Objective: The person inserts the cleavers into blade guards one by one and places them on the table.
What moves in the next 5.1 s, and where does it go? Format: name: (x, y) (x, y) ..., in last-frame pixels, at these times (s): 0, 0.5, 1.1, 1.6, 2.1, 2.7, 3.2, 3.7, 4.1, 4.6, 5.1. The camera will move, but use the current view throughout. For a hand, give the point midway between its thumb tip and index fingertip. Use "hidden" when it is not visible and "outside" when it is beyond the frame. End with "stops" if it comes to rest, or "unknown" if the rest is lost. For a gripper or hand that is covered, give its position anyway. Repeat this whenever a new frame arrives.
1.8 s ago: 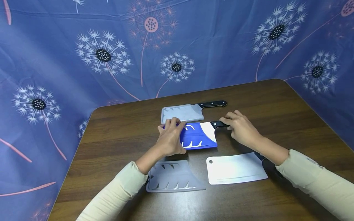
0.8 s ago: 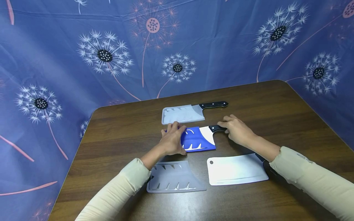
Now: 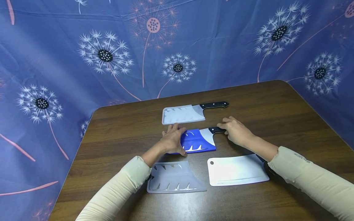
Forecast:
large steel cleaver with black handle: (245, 169) (245, 169) (245, 169) (245, 169) (245, 169) (245, 169) (245, 169) (245, 169) (244, 168) (243, 168) (242, 159)
left hand: (190, 143) (190, 142) (188, 143) (185, 147) (183, 155) (178, 166) (178, 175) (177, 179) (177, 178) (178, 179) (180, 176)
right hand: (227, 129) (226, 130) (230, 131) (239, 134) (248, 137) (257, 143) (261, 148) (266, 153) (269, 156) (269, 157) (273, 149)

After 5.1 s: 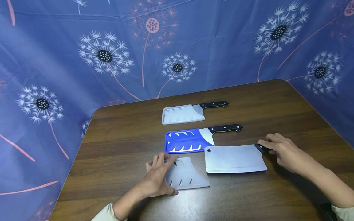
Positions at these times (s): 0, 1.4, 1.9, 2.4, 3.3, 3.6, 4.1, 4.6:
translucent white blade guard: (176, 174) (175, 151) (175, 151) (175, 151) (175, 151) (175, 151) (176, 153) (175, 148)
large steel cleaver with black handle: (242, 158) (247, 143) (247, 143) (247, 144) (246, 146) (245, 147) (243, 147) (241, 145)
left hand: (180, 176) (177, 154) (177, 153) (176, 153) (177, 152) (177, 153) (178, 154) (177, 151)
right hand: (274, 149) (287, 139) (287, 138) (288, 139) (286, 141) (285, 142) stops

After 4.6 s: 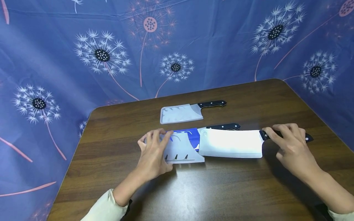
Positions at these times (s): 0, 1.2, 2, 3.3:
translucent white blade guard: (173, 148) (184, 150) (192, 153) (191, 171)
large steel cleaver with black handle: (238, 144) (223, 150) (204, 153) (203, 171)
left hand: (175, 151) (184, 151) (193, 155) (193, 173)
right hand: (280, 141) (263, 144) (239, 145) (229, 161)

